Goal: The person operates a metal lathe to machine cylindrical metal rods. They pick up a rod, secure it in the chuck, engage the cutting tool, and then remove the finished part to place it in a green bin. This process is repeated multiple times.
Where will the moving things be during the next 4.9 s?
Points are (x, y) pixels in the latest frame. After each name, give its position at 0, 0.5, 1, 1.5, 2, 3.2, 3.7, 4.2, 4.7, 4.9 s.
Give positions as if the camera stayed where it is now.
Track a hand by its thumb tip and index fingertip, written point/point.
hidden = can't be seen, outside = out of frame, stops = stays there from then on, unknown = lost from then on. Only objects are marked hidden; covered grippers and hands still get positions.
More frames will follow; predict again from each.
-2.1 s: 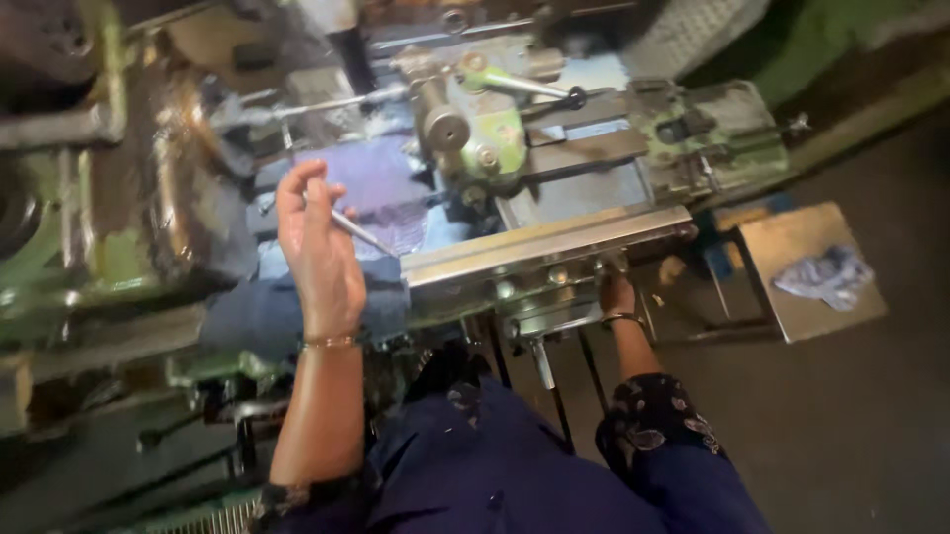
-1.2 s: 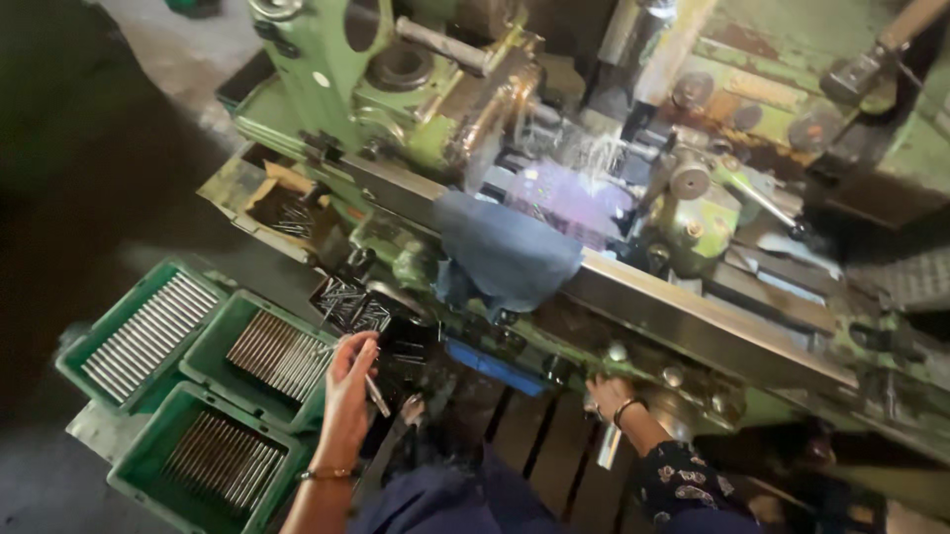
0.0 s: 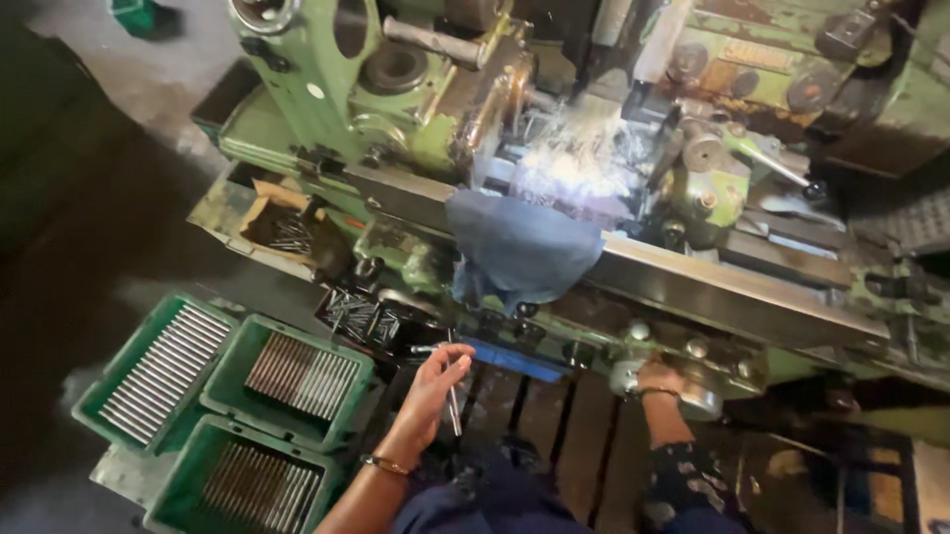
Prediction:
steel rod: (453, 400) (454, 417) (464, 410) (475, 409) (499, 390) (475, 349) (426, 311) (369, 351) hidden hidden
small metal driving dog clamp: (441, 349) (442, 361) (452, 356) (466, 354) (501, 336) (484, 345) (440, 307) (464, 294) (460, 304) (450, 304)
hex key: hidden hidden hidden hidden (530, 333) (523, 367) (480, 306) (483, 342) (487, 349) (479, 347)
metal feed handwheel: (665, 389) (659, 396) (668, 366) stops
left hand: (467, 360)/(472, 353) (477, 373)/(482, 369) (487, 369)/(493, 364) (497, 367)/(499, 352) (507, 330)/(506, 332) (498, 336)/(480, 347) (445, 297)/(441, 310) (380, 352)/(382, 332) (364, 358)/(365, 346) (310, 412)/(309, 406)
right hand: (645, 362)/(650, 343) (662, 386)/(651, 363) (659, 372)/(668, 358) (676, 370)/(685, 359) (539, 332)/(535, 341) (517, 331)/(510, 349) (474, 307)/(470, 313) (483, 296)/(483, 297) (480, 303)/(481, 305) (467, 301)/(469, 303)

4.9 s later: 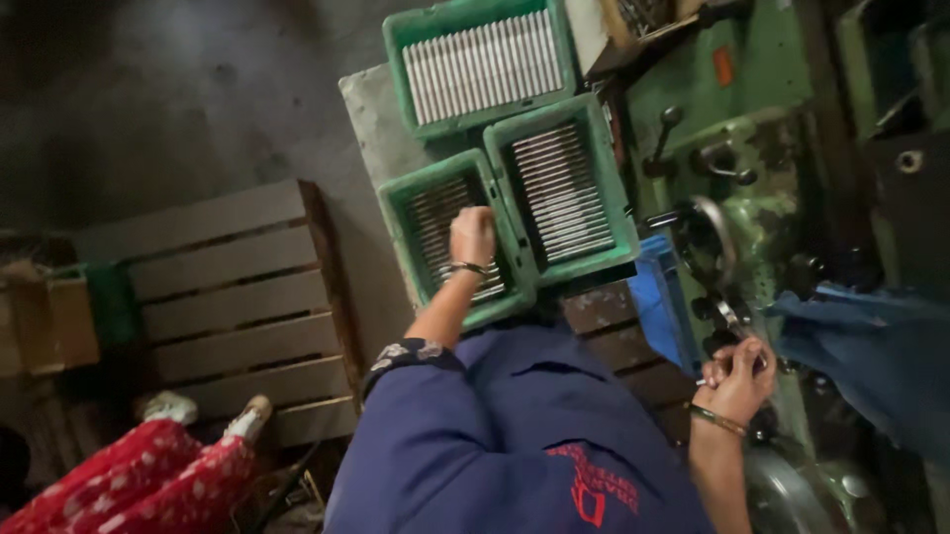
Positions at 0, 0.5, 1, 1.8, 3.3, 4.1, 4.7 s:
steel rod: hidden hidden (488, 242) (763, 416) (782, 514) outside (822, 440)
small metal driving dog clamp: (729, 314) (681, 295) (681, 302) (794, 408) (837, 530) outside (841, 391)
hex key: (707, 381) (678, 361) hidden hidden outside outside hidden
left hand: (488, 221)/(492, 215) (465, 289)/(466, 288) (486, 246)/(476, 239) (804, 377)/(810, 409) (861, 526)/(824, 524) outside (842, 424)/(848, 399)
right hand: (754, 340)/(749, 338) (709, 313)/(705, 311) (712, 327)/(705, 320) (810, 442)/(804, 428) outside outside outside

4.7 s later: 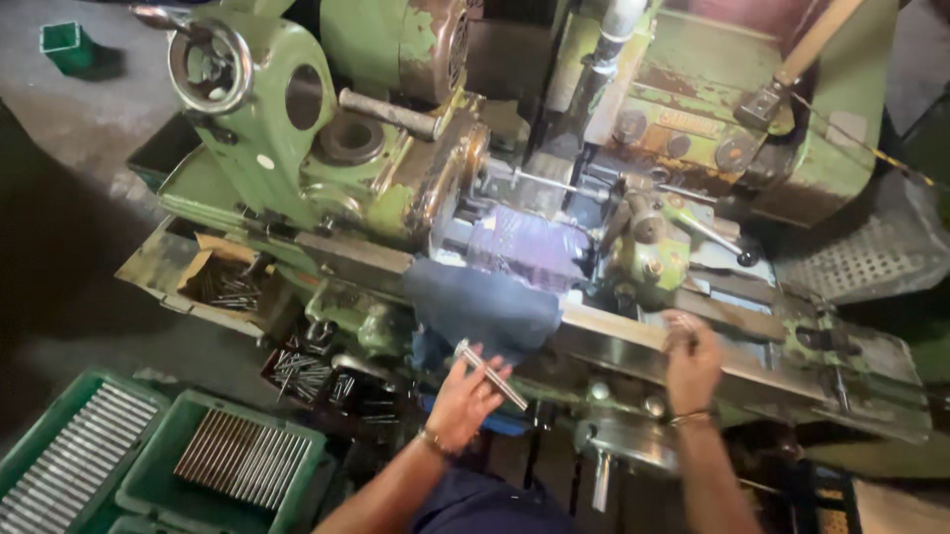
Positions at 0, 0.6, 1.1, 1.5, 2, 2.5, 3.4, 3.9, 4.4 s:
steel rod: (546, 181) (556, 186) (545, 195) (548, 195) (540, 224) (539, 225) (539, 226) (541, 227) (560, 222)
steel rod: (496, 380) hidden hidden hidden (544, 192) (547, 192) (547, 194) (549, 195) (560, 191)
small metal driving dog clamp: (465, 350) hidden hidden hidden (516, 184) (518, 186) (514, 187) (515, 188) (522, 183)
tailstock lever with black knob: (711, 234) (694, 228) (683, 230) (684, 227) (683, 223) (680, 219) (682, 212) (682, 215) (705, 195)
left hand: (482, 364)/(480, 346) (538, 167)/(542, 174) (537, 174)/(532, 179) (535, 178)/(531, 186) (531, 181)/(532, 184) (531, 183)/(532, 187) (530, 186)/(530, 187) (530, 185)/(530, 186) (538, 176)/(544, 185)
right hand: (679, 320)/(671, 317) (717, 243)/(726, 250) (708, 253)/(718, 265) (711, 255)/(720, 266) (710, 253)/(720, 263) (707, 247)/(715, 260) (708, 244)/(716, 260) (707, 247)/(715, 264) (742, 231)/(744, 227)

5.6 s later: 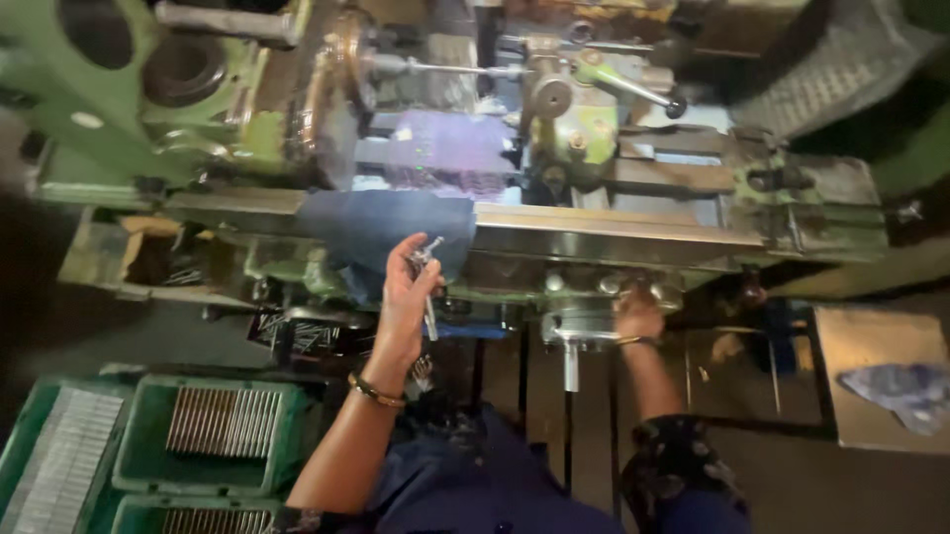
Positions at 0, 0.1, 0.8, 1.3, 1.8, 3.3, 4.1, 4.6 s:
steel rod: (427, 304) (431, 310) (342, 386) (365, 319) (327, 360) hidden hidden (324, 366)
small metal driving dog clamp: (422, 257) (418, 266) (299, 382) (333, 341) hidden hidden hidden hidden
small metal gauge block: hidden hidden hidden (403, 317) (360, 346) (377, 381) (371, 356) (352, 347)
hex key: hidden hidden hidden (413, 353) (370, 376) hidden hidden (359, 369)
left hand: (435, 263)/(423, 237) (426, 274)/(417, 252) (293, 367)/(287, 353) (294, 315)/(308, 295) (271, 344)/(286, 327) (213, 344)/(226, 336) (277, 334)/(260, 343) (272, 341)/(280, 346)
right hand: (614, 291)/(622, 276) (574, 298)/(569, 278) (497, 314)/(501, 291) (401, 330)/(401, 307) (354, 352)/(355, 323) (371, 376)/(373, 346) (357, 364)/(358, 336) (344, 355)/(344, 330)

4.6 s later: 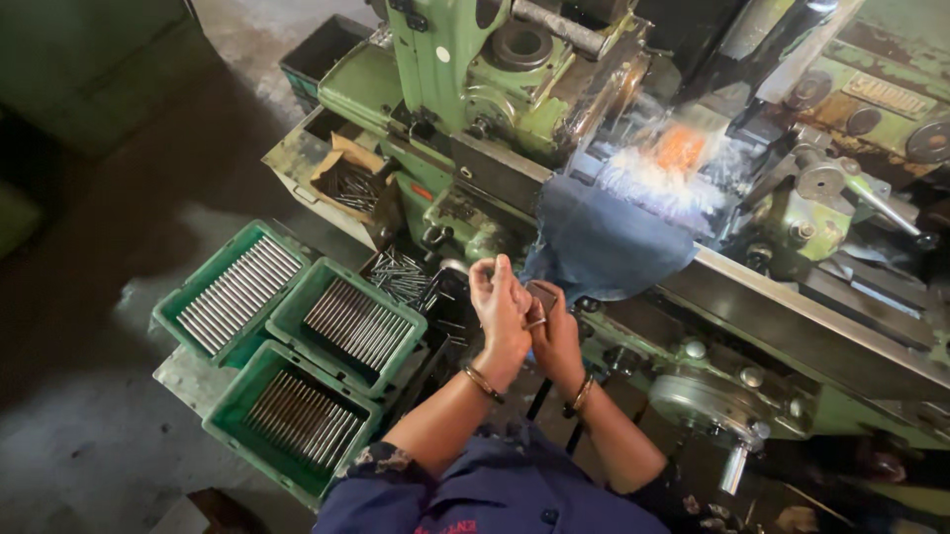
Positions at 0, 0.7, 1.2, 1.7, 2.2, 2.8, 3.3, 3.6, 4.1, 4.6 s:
steel rod: (525, 301) (430, 314) (462, 367) (555, 344) (581, 354) (540, 346) (533, 355) (458, 332) (418, 346) hidden
small metal driving dog clamp: hidden (396, 301) (436, 338) (560, 341) (581, 352) (544, 344) (550, 307) (570, 297) (572, 329) (508, 304)
small metal gauge block: (540, 301) (621, 352) hidden hidden hidden hidden hidden hidden hidden hidden
hex key: (536, 322) hidden hidden hidden hidden hidden hidden (579, 357) (582, 388) (527, 353)
left hand: (502, 261)/(498, 269) (403, 283)/(380, 289) (451, 329)/(430, 322) (575, 341)/(566, 338) (605, 350)/(587, 346) (568, 331)/(553, 345) (563, 312)/(559, 318) (462, 339)/(461, 339) (424, 339)/(426, 324) (361, 413)/(364, 415)
right hand: (534, 303)/(538, 286) (620, 333)/(619, 330) (638, 335)/(640, 339) (595, 327)/(572, 332) (617, 339)/(598, 355) (578, 342)/(572, 348) (579, 315)/(577, 313) (594, 310)/(592, 311) (588, 337)/(591, 337) (523, 306)/(527, 308)

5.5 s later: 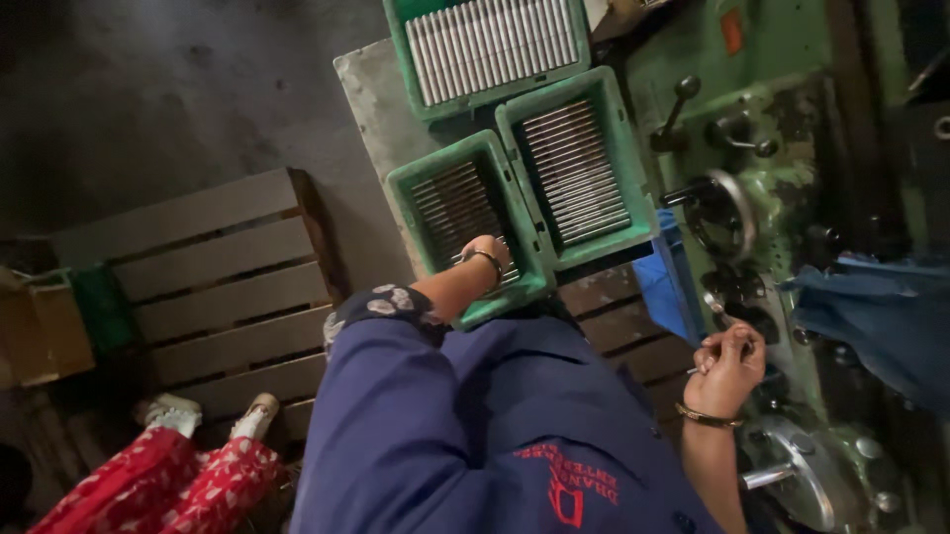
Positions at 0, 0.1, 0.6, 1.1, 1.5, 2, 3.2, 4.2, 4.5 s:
steel rod: hidden hidden (544, 235) (778, 368) (825, 437) (830, 478) outside (752, 458) (924, 507)
small metal driving dog clamp: (715, 306) (715, 310) (725, 323) (814, 361) (836, 443) (843, 490) (855, 524) (756, 408) (942, 453)
hex key: (696, 369) (696, 373) hidden hidden hidden outside hidden outside outside
left hand: (494, 269)/(490, 266) (488, 270)/(484, 266) (555, 238)/(548, 225) (806, 334)/(800, 366) (845, 412)/(845, 435) (861, 450)/(837, 485) outside (784, 431)/(777, 427) (933, 498)/(936, 476)
right hand: (739, 328)/(734, 326) (739, 332)/(735, 331) (757, 353)/(751, 346) (834, 400)/(826, 391) (844, 480)/(846, 470) (842, 526)/(854, 522) outside outside outside

